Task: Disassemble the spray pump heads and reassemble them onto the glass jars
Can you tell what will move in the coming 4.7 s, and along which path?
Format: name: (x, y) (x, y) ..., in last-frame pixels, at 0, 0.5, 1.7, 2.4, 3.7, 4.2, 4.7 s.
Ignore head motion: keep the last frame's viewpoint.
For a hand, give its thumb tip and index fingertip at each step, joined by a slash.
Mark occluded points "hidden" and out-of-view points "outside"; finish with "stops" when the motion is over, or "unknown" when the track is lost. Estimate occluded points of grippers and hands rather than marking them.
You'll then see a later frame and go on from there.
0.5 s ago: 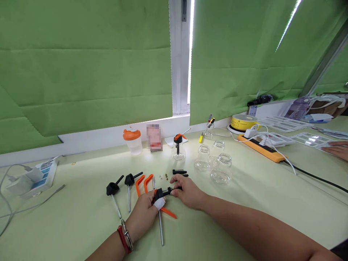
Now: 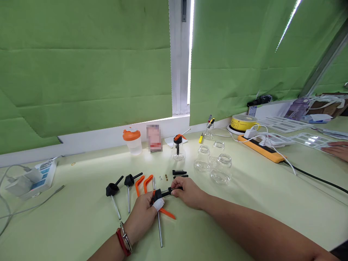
black spray pump head with metal nozzle: (158, 194) (161, 200) (163, 201) (163, 201) (163, 204) (162, 200) (163, 200)
orange trigger lever: (164, 211) (168, 217) (169, 219) (169, 219) (169, 224) (167, 219) (162, 221)
black plastic pump cylinder: (172, 190) (181, 184) (186, 175) (178, 183) hidden hidden (181, 186)
left hand: (165, 198)/(166, 203) (167, 206)/(162, 207) (168, 207)/(162, 209) (169, 208)/(163, 209) (169, 212)/(161, 211) (168, 206)/(163, 207) (167, 210)/(168, 195)
right hand: (173, 193)/(172, 190) (183, 186)/(182, 186) (186, 174)/(187, 177) (174, 191)/(171, 170) (171, 191)/(163, 176) (175, 182)/(171, 178) (173, 202)/(174, 204)

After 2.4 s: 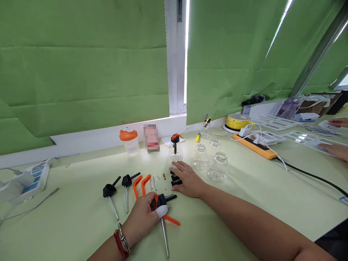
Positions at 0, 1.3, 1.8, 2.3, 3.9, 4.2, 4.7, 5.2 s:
black spray pump head with metal nozzle: (161, 200) (161, 203) (159, 200) (161, 200) hidden (168, 244) (163, 200) (170, 184)
orange trigger lever: (167, 217) (167, 222) (166, 218) (160, 220) hidden (153, 257) (154, 219) (143, 188)
small metal piston rod: (169, 195) hidden (168, 193) (168, 198) (155, 184) stops
left hand: (167, 207)/(161, 208) (168, 210)/(159, 210) (167, 205)/(162, 206) (165, 209)/(166, 194) unknown
right hand: (172, 190)/(169, 169) (169, 190)/(161, 176) (173, 181)/(169, 177) (171, 200)/(172, 203) (159, 188)/(158, 191) (154, 191)/(155, 192) (167, 207)/(165, 198) (176, 185)/(171, 175)

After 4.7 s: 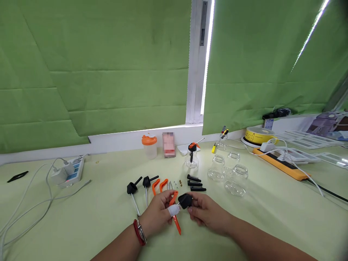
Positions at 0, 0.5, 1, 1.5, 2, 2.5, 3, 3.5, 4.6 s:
black spray pump head with metal nozzle: (185, 200) (190, 187) (180, 203) (125, 178) (119, 185) (121, 187) (123, 189) stops
orange trigger lever: (175, 217) (162, 189) (165, 186) stops
black spray pump head with orange trigger: (192, 147) (192, 147) (192, 147) (192, 147) (192, 147) (193, 143) (169, 202) (166, 200) (166, 205)
clear glass jar: (191, 165) (191, 165) (191, 165) (191, 165) (191, 165) (193, 163) (170, 239) (165, 233) (166, 237)
black plastic pump cylinder: (191, 157) (191, 157) (191, 157) (191, 157) hidden hidden hidden (163, 233) (164, 238)
left hand: (183, 205)/(181, 200) (160, 186)/(160, 183) (181, 214)/(182, 188) (131, 176)/(124, 171) (123, 184)/(122, 187) (131, 176)/(128, 171) (179, 226)/(175, 186) (169, 205)/(173, 197) (173, 204)/(170, 208)
right hand: (186, 209)/(183, 201) (195, 190)/(189, 180) (187, 201)/(180, 195) (193, 192)/(189, 177) (189, 157)/(190, 143) (190, 151)/(188, 144) (166, 214)/(163, 195) (190, 188)/(195, 201) (186, 195)/(188, 196)

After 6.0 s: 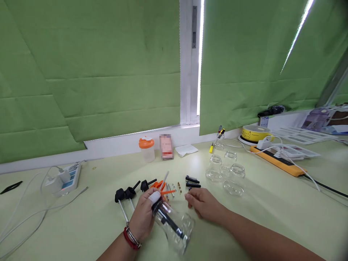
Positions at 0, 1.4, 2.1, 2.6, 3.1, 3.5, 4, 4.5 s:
black spray pump head with orange trigger: (155, 201) (154, 203) (154, 203) (155, 200) (154, 199) (152, 198) (152, 198) (150, 195)
clear glass jar: (176, 227) (178, 203) (176, 205) (178, 199) (177, 199) (176, 197) (178, 197) (195, 187)
black plastic pump cylinder: (173, 225) (176, 201) (175, 204) (176, 199) (175, 199) (173, 196) (172, 194) (169, 189)
left hand: (163, 193)/(162, 198) (157, 188)/(158, 196) (154, 187)/(156, 194) (158, 191)/(158, 195) (156, 188)/(156, 195) (153, 186)/(155, 195) (153, 186)/(154, 194) (149, 185)/(151, 191)
right hand: (186, 195)/(187, 205) (190, 223)/(179, 188) (194, 205)/(180, 189) (187, 205)/(181, 183) (189, 194)/(182, 182) (189, 214)/(182, 181) (193, 213)/(181, 186) (210, 198)/(194, 176)

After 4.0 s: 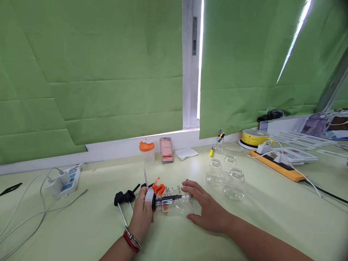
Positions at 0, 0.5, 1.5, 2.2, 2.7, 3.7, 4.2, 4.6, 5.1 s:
black spray pump head with orange trigger: (152, 202) (150, 199) (154, 202) (159, 212) (164, 204) (168, 209) stops
clear glass jar: (178, 201) (195, 191) (223, 187) (221, 182) stops
black plastic pump cylinder: (172, 198) (169, 193) (174, 202) (175, 213) (182, 204) (179, 207) stops
left hand: (153, 189)/(154, 198) (149, 188)/(151, 194) (156, 193)/(155, 201) (160, 195)/(164, 202) (174, 210)/(171, 201) (175, 210)/(167, 220) stops
right hand: (193, 218)/(181, 190) (210, 202)/(195, 180) (225, 201)/(229, 181) (189, 219)/(178, 210) (188, 199)/(191, 213) (185, 210)/(177, 204) stops

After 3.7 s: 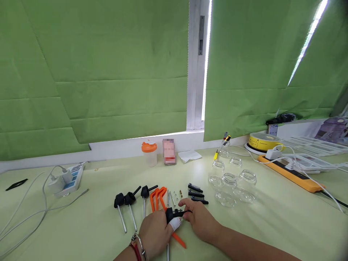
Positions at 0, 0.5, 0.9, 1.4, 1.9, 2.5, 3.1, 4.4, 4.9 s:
black plastic pump cylinder: (181, 213) (180, 213) (180, 212) (181, 212) (181, 212) (182, 211) (198, 204) (198, 200) (199, 200)
right hand: (186, 216)/(179, 210) (188, 216)/(182, 212) (188, 215)/(182, 212) (188, 215)/(181, 211) (187, 214)/(180, 208) (189, 214)/(185, 214) (202, 204)/(201, 207) (206, 199)/(207, 204) (207, 200)/(206, 202)

